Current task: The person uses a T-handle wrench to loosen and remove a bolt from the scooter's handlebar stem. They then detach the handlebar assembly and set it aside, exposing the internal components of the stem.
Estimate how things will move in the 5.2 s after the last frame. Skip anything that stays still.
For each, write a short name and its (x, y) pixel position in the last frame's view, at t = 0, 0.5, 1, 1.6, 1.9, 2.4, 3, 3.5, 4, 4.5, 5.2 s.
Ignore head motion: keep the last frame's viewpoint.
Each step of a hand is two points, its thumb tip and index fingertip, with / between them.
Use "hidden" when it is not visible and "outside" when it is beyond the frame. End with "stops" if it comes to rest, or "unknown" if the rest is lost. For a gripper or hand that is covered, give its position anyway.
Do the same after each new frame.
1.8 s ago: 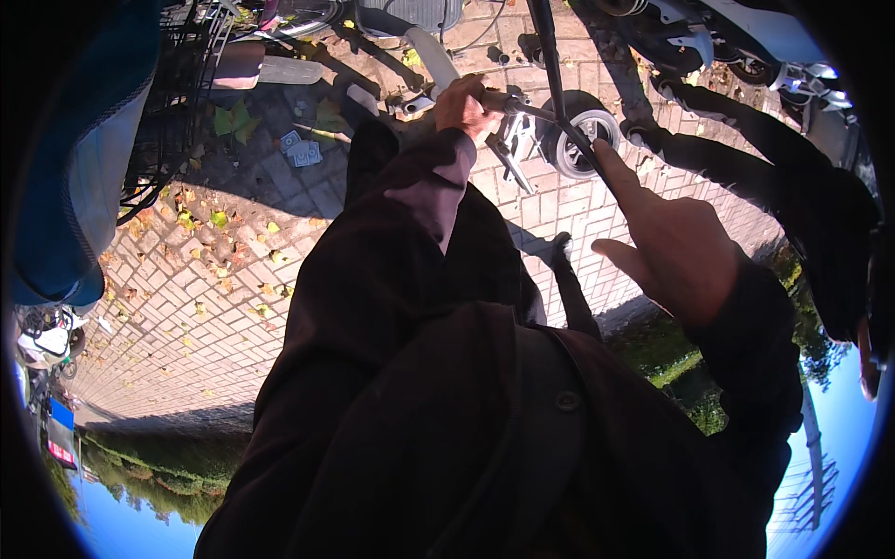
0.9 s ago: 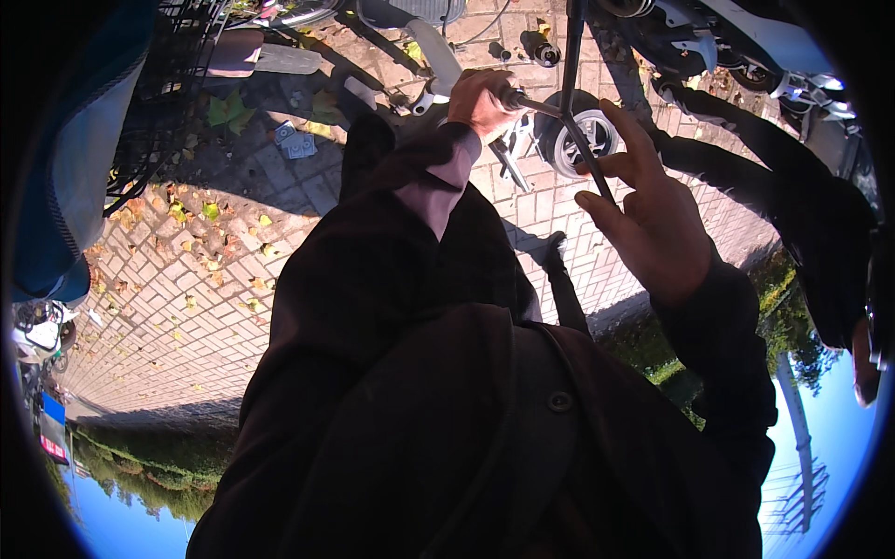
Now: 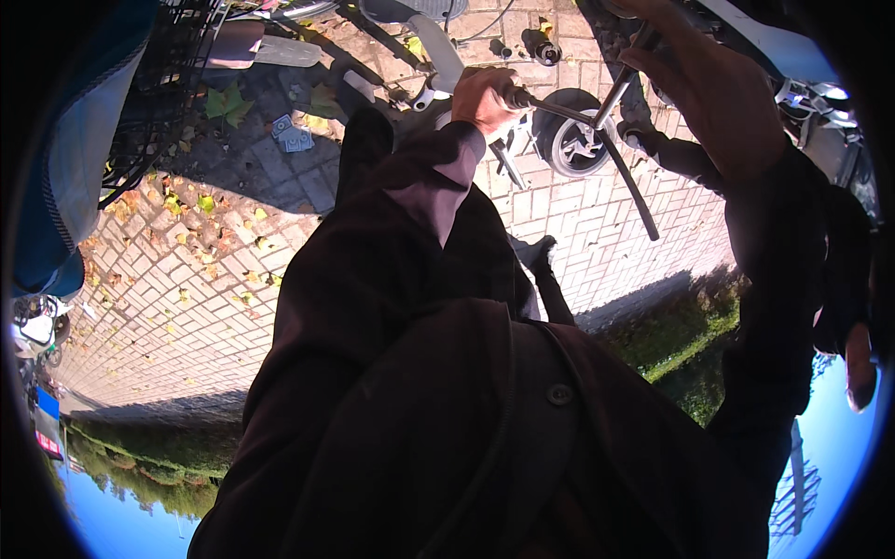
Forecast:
Y-shaped metal socket wrench: (597, 123) (588, 130) (588, 100) (603, 112) (571, 96) (594, 107) (576, 111) (668, 176) (637, 212) (554, 176) (546, 129)
white scooter steering column with fork: (454, 81) (454, 80) (456, 78) (457, 81) (453, 77) (457, 75) (457, 74) (461, 81) (474, 74) (513, 73) (473, 86)
left hand: (527, 97)/(512, 88) (521, 95)/(511, 89) (524, 95)/(511, 88) (525, 96)/(510, 86) (521, 97)/(509, 88) (522, 95)/(507, 94) (523, 97)/(510, 92) (516, 110)/(504, 97) (512, 115)/(515, 96) (492, 87)/(505, 87) (469, 98)/(458, 61)
right hand: (646, 62)/outside (686, 122)/(686, 97) (502, 251)/(448, 193) (598, 124)/(598, 61) (564, 103)/(568, 131) (581, 197)/(587, 147) (588, 86)/(540, 83) (682, 161)/(656, 161) (650, 203)/(621, 206) (552, 158)/(537, 170) (546, 124)/(551, 123)

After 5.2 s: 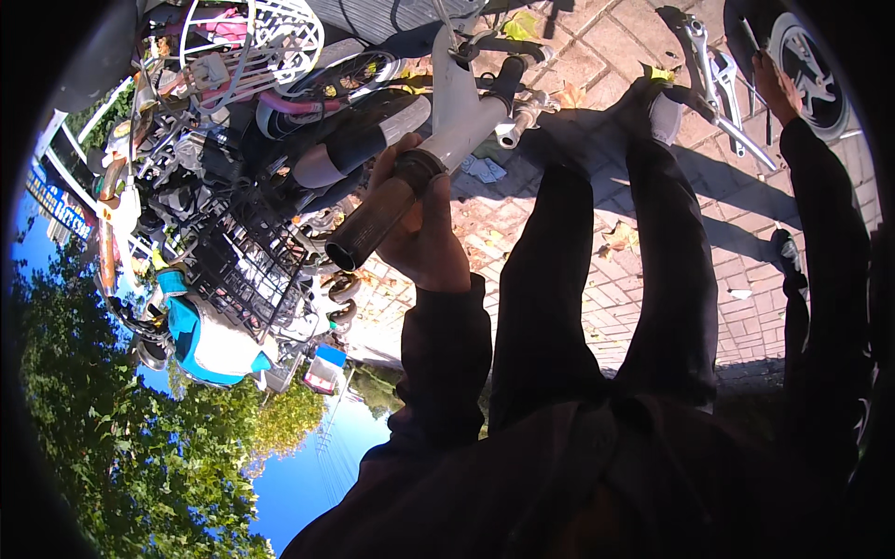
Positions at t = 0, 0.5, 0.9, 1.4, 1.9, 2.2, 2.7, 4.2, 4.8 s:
Y-shaped metal socket wrench: (755, 67) (721, 66) (721, 66) (721, 66) (721, 66) (721, 66) (721, 66) (721, 66) hidden
white scooter steering column with fork: (447, 144) (447, 146) (433, 134) (444, 102) (448, 137) (443, 141) (412, 148) (442, 159) (445, 154)
small metal ring nut: (415, 168) (429, 164) (416, 174) (413, 177) (422, 170) (421, 176) (414, 173) outside hidden
left hand: (443, 174)/(386, 144) (442, 192)/(417, 133) (475, 171)/(454, 134) (466, 117)/(440, 103) (496, 112)/(470, 101) (506, 107)/(480, 97) (522, 98)/(497, 90) (518, 110)/(493, 97) (524, 112)/(497, 94)
right hand: (750, 58)/(757, 54) (679, 75)/(681, 50) (419, 205)/(399, 156) (414, 209)/(407, 159) (430, 198)/(395, 162) (425, 197)/(394, 158) (422, 203)/(403, 183) (647, 9)/outside outside

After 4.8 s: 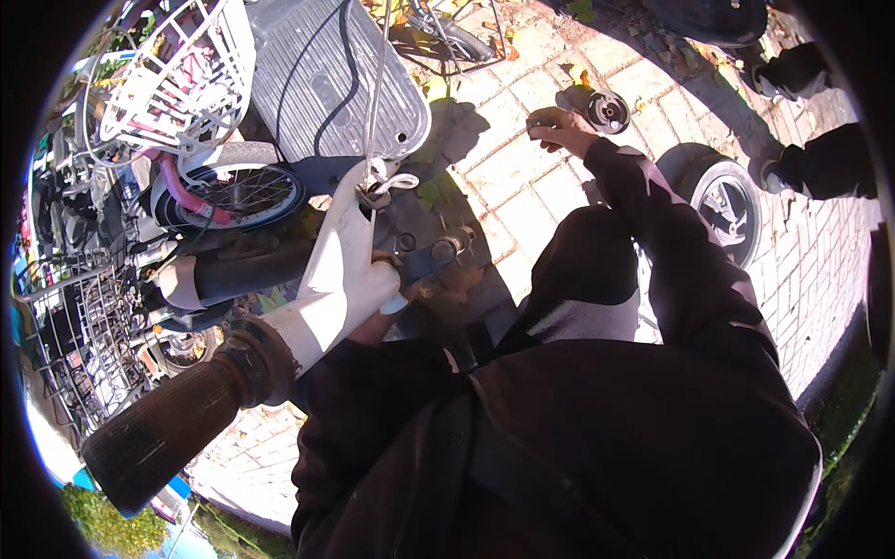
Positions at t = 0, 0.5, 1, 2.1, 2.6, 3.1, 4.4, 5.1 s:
white scooter steering column with fork: (315, 321) (362, 244) (387, 206) (430, 159) (416, 162) (413, 166) (393, 179) (306, 391)
black plastic collar sleeve: (537, 129) (356, 96) hidden (201, 457) (208, 451) (204, 451) (199, 499) (201, 469)
left hand: (417, 288)/(393, 261) (424, 278)/(402, 257) (425, 261)/(401, 234) (441, 256)/(409, 218) (439, 251)/(404, 225) (441, 242)/(409, 240) (424, 263)/(415, 234) (235, 374)/(195, 247)
right hand: (532, 135)/(529, 123) (483, 22)/(356, 27) unknown

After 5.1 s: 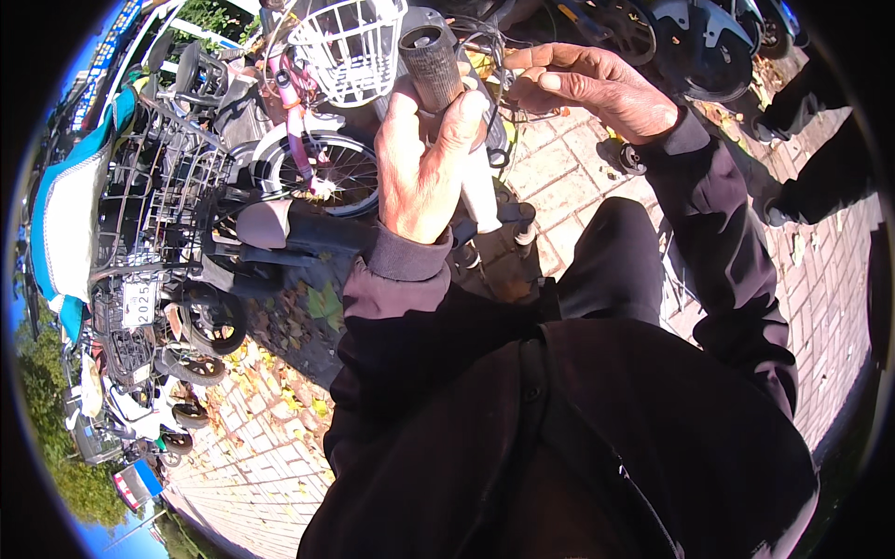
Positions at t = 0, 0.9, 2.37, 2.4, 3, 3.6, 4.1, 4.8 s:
white scooter steering column with fork: (473, 175) (469, 112) (455, 151) (457, 153) (460, 160) (458, 150) (456, 147) (378, 45)
black handlebar with stem and cables: hidden hidden hidden hidden (516, 71) (544, 68) (610, 48) hidden
left hand: (481, 101)/(452, 73) (476, 122)/(409, 69) (504, 154)/(490, 134) (504, 156)/(491, 136) (498, 146)/(500, 131) (508, 153)/(506, 135) (509, 153)/(507, 143) (422, 29)/(422, 55)
right hand: (550, 83)/(509, 69) (537, 260)/(533, 256) (506, 35)/(511, 40) (504, 35)/(509, 39) (501, 55)/(497, 55) (537, 59)/(542, 63) (620, 52)/(622, 54) unknown

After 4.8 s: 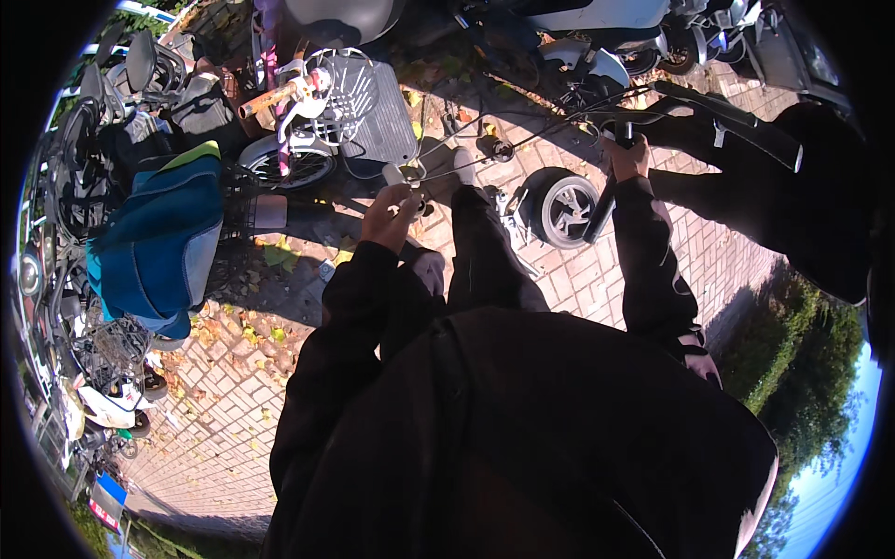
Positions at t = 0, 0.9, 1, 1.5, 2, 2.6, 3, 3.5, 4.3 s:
white scooter steering column with fork: (399, 189) (409, 203) (410, 205) (415, 213) stops
black handlebar with stem and cables: (622, 119) (563, 128) (551, 133) (534, 153) (471, 154) (483, 174) (462, 158) (400, 162) (413, 149)
left hand: (419, 198)/(411, 189) (563, 106)/(526, 104) (564, 103)/(534, 103) (509, 102)/(498, 146) (451, 87)/(438, 143) (382, 101)/(393, 149) (254, 130)/(317, 163) (229, 197)/(298, 194) (269, 137)/(316, 94)
right hand: (601, 136)/(621, 135) (522, 155)/(545, 150) (516, 163)/(536, 156) (554, 203)/(555, 192) (577, 173)/(581, 142) (559, 202)/(562, 186) (559, 188)/(569, 163) (575, 128)/(574, 93) (619, 136)/(622, 108)

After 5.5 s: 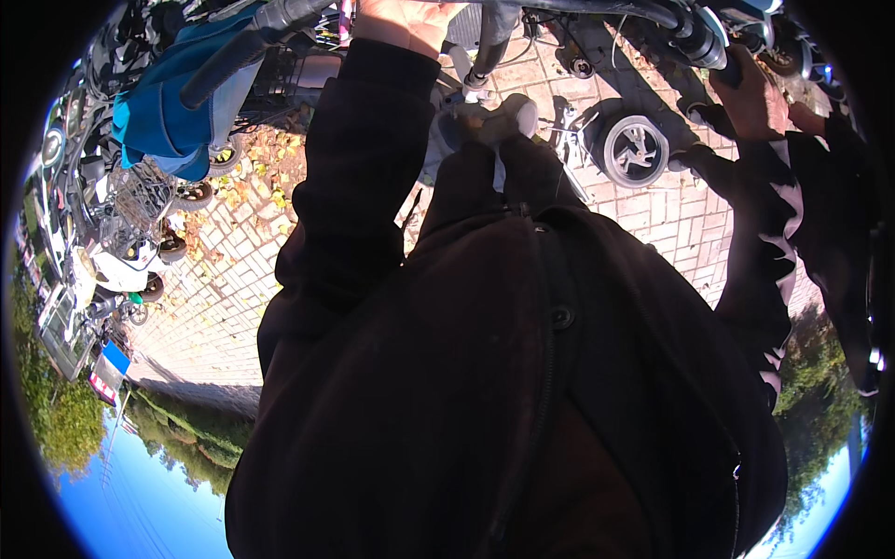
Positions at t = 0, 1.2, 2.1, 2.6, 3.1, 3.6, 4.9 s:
white scooter steering column with fork: (473, 87) (473, 87) (473, 87) (481, 85) (477, 82) (468, 97) (453, 79)
black handlebar with stem and cables: (501, 4) (489, 29) (481, 23) (487, 24) (484, 28) (488, 24) hidden
left hand: outside outside outside/(417, 4) (393, 14)/(402, 27) (403, 18)/(402, 30) (423, 6)/(432, 5) (460, 100)/(454, 89)
right hand: (714, 67)/(723, 46) (698, 63)/(706, 44) (674, 65)/(682, 43) (662, 47)/(673, 34) (649, 61)/(662, 48) (663, 78)/(690, 56) (476, 76)/(474, 58)

